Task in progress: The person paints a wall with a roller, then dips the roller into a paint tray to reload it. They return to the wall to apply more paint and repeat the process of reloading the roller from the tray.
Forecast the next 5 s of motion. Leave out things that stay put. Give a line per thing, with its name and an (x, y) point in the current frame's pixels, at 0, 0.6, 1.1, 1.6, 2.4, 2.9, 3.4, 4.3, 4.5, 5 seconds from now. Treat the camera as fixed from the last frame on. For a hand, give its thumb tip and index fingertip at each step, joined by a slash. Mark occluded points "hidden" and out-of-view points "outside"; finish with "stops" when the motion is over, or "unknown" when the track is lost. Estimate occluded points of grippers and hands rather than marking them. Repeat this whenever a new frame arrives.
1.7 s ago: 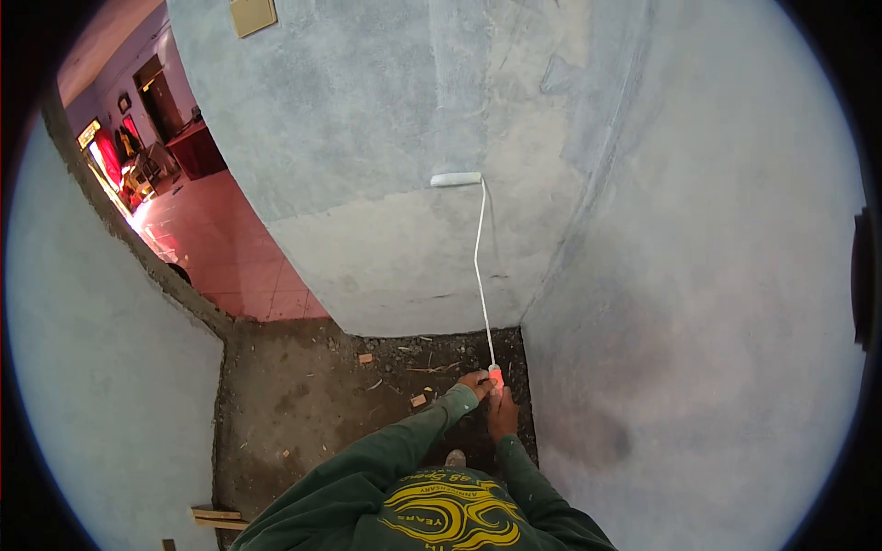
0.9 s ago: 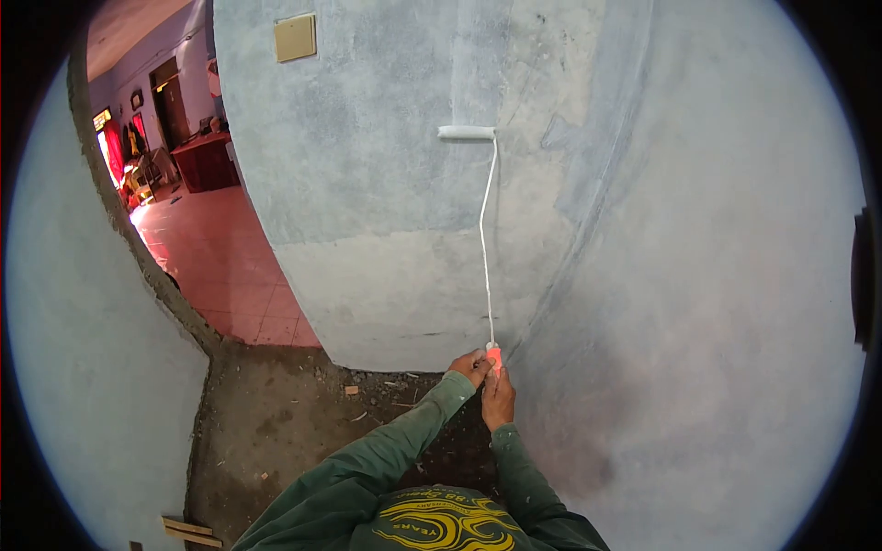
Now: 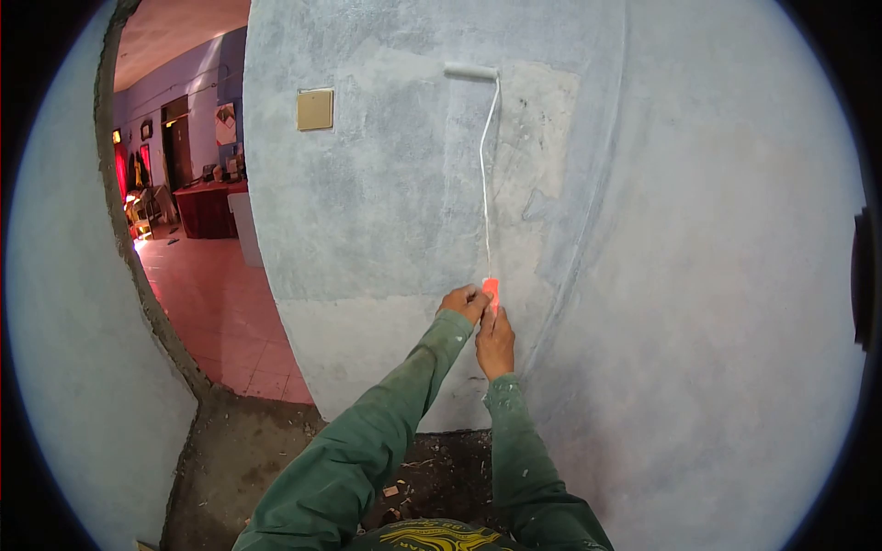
long paint roller with orange handle: (485, 190) (486, 186) (478, 275) (471, 339) (456, 380) (448, 363) (452, 361) (452, 330) (456, 312) (461, 247)
left hand: (487, 294)/(482, 303) (491, 295)/(485, 304) (485, 379)/(479, 384) (480, 430)/(476, 435) (468, 468)/(465, 469) (458, 451)/(454, 453) (459, 452)/(453, 453) (458, 426)/(451, 429) (459, 408)/(452, 413) (462, 356)/(457, 362)
right hand: (490, 310)/(488, 316) (495, 309)/(492, 315) (486, 390)/(488, 392) (482, 438)/(486, 437) (470, 474)/(473, 478) (459, 458)/(461, 462) (459, 462)/(461, 464) (457, 435)/(461, 436) (459, 419)/(462, 419) (463, 368)/(465, 371)

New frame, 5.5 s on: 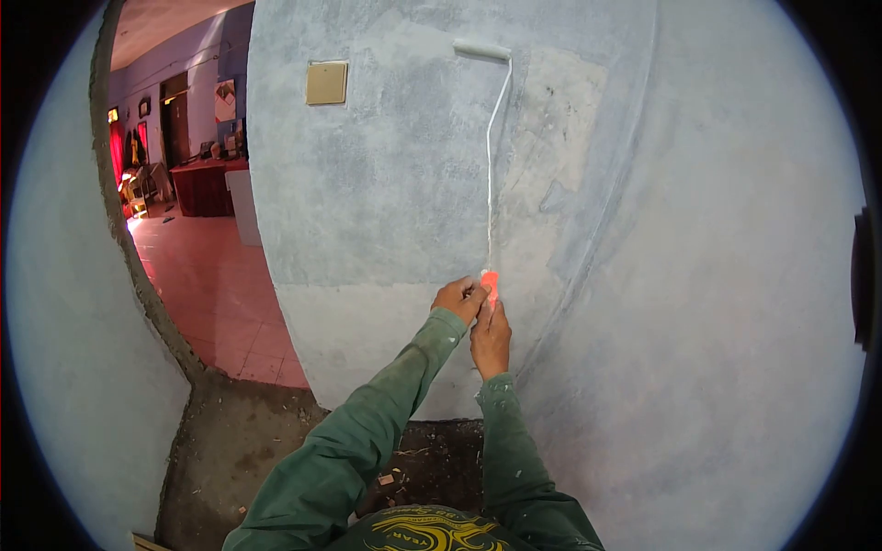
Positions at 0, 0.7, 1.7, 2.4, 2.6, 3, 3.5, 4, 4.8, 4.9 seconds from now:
long paint roller with orange handle: (489, 168) (487, 183) (460, 349) (475, 369) (472, 367) (482, 319) (470, 368) (466, 360) (473, 328) (475, 319)
left hand: (483, 288)/(479, 296) (481, 303)/(478, 312) (467, 439)/(467, 445) (486, 457)/(481, 458) (481, 455)/(476, 457) (494, 417)/(488, 422) (484, 456)/(478, 460) (477, 449)/(473, 452) (478, 423)/(474, 428) (480, 417)/(476, 420)
right hand: (487, 304)/(485, 310) (486, 317)/(485, 321) (472, 450)/(475, 451) (489, 463)/(491, 468) (487, 461)/(490, 464) (497, 426)/(500, 424) (487, 463)/(490, 467) (480, 454)/(485, 456) (483, 433)/(485, 432) (485, 426)/(488, 424)

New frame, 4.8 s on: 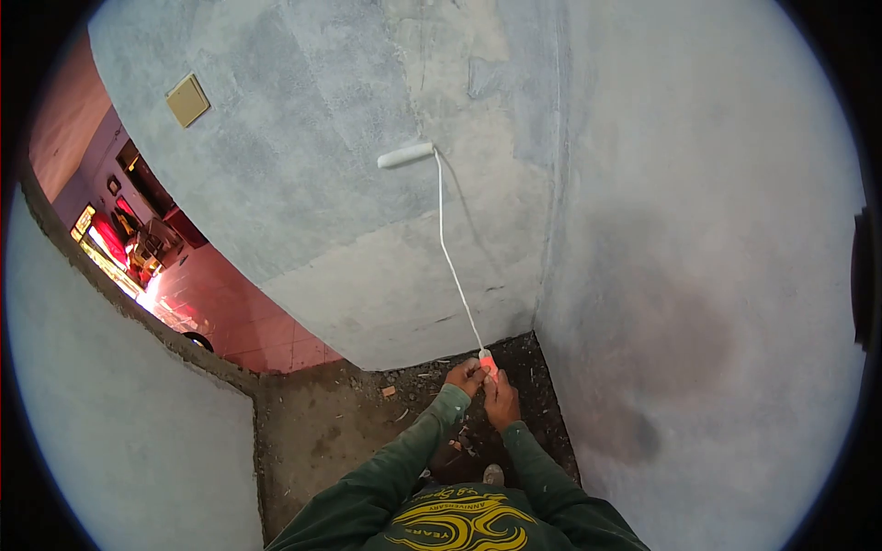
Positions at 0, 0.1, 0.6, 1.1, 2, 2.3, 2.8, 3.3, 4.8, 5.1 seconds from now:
long paint roller with orange handle: (449, 260) (446, 250) (445, 235) (437, 202) (428, 174) (415, 134) (390, 77) outside (359, 38) outside
left hand: (485, 367)/(484, 372) (484, 361)/(483, 364) (487, 349)/(482, 355) (483, 322)/(482, 328) (476, 301)/(478, 306) (467, 268)/(469, 272) (450, 217)/(453, 224) (426, 126)/(429, 139) (433, 175)/(447, 184) (372, 93)/(401, 99)
right hand: (489, 380)/(494, 377) (488, 373)/(494, 368) (491, 364)/(498, 356) (486, 337)/(494, 335) (481, 318)/(487, 317) (471, 286)/(478, 287) (454, 238)/(462, 244) (431, 143)/(438, 158) (430, 227)/(438, 174) (356, 117)/(364, 58)

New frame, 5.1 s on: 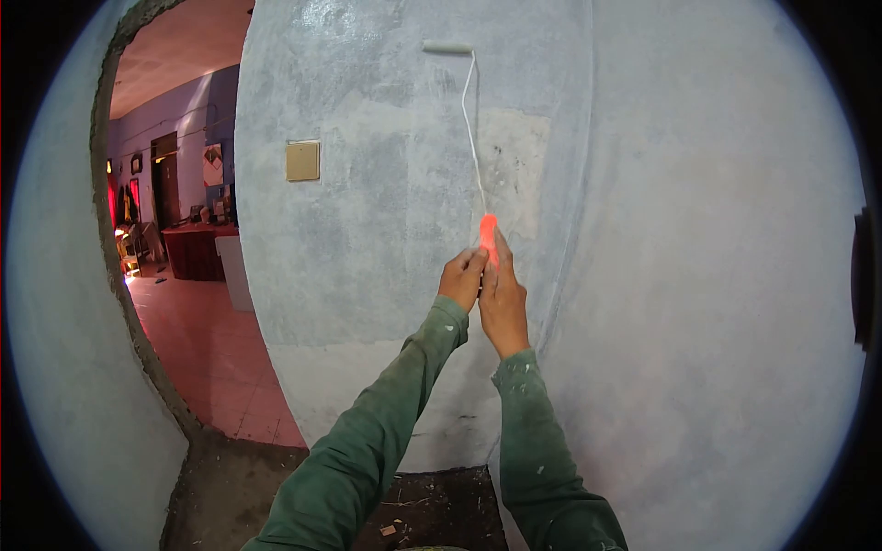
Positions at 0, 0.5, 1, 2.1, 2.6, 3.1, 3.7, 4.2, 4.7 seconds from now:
long paint roller with orange handle: (474, 152) (465, 210) (465, 139) (448, 154) (442, 174) (430, 267) (428, 250) (415, 227) (413, 318)
left hand: (483, 249)/(491, 257) (474, 324)/(483, 334) (465, 241)/(475, 246) (461, 266)/(458, 261) (452, 271)/(450, 268) (440, 383)/(442, 377) (438, 377)/(437, 369) (425, 334)/(427, 329) (423, 423)/(427, 420)
right hand: (493, 264)/(500, 234) (482, 339)/(488, 311) (476, 251)/(486, 218) (462, 285)/(476, 249) (451, 291)/(465, 257) (441, 399)/(451, 370) (437, 394)/(450, 365) (424, 354)/(438, 321) (423, 439)/(435, 415)

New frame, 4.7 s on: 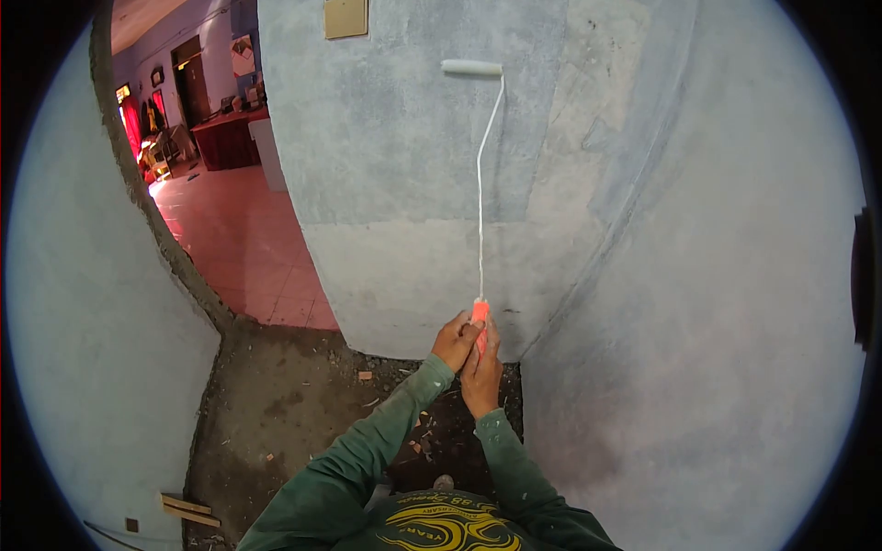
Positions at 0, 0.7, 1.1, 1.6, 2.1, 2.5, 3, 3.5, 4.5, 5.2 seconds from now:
long paint roller with orange handle: (480, 197) (503, 164) (490, 185) (475, 255) (466, 303) (471, 315) (493, 118) (484, 192) (571, 122) (559, 157)
left hand: (477, 324)/(481, 320) (496, 298)/(498, 299) (487, 304)/(492, 301) (475, 366)/(475, 366) (470, 400)/(471, 402) (471, 425)/(474, 418) (498, 265)/(497, 267) (484, 326)/(488, 323) (571, 258)/(572, 260) (558, 280)/(558, 281)
right hand: (476, 345)/(494, 318) (494, 316)/(506, 292) (490, 316)/(498, 297) (476, 377)/(484, 360) (472, 409)/(481, 393) (478, 431)/(486, 413) (494, 285)/(493, 282) (483, 346)/(486, 344) (573, 277)/(563, 279) (557, 301)/(553, 303)

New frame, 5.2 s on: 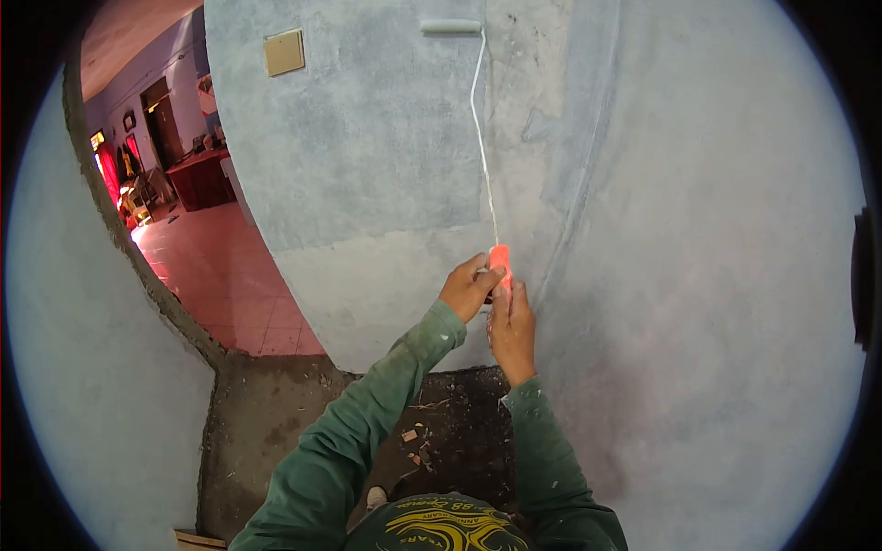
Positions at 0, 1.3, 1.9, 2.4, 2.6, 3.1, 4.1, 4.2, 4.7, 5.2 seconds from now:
long paint roller with orange handle: (482, 152) (426, 214) (372, 115) (352, 139) (354, 147) (385, 227) (428, 386) (436, 397) (443, 411) (456, 460)
left hand: (500, 270)/(503, 271) (445, 336)/(450, 336) (393, 235)/(402, 239) (372, 266)/(379, 270) (369, 268)/(375, 272) (393, 347)/(393, 347) (422, 474)/(428, 467) (427, 478)/(433, 472) (423, 481)/(424, 484) (400, 515)/(397, 516)
right hand: (499, 290)/(498, 293) (444, 356)/(450, 353) (389, 259)/(396, 260) (367, 286)/(372, 283) (366, 288)/(373, 285) (387, 362)/(395, 359) (405, 482)/(403, 489) (411, 485)/(407, 493) (417, 489)/(409, 494) (389, 519)/(381, 520)

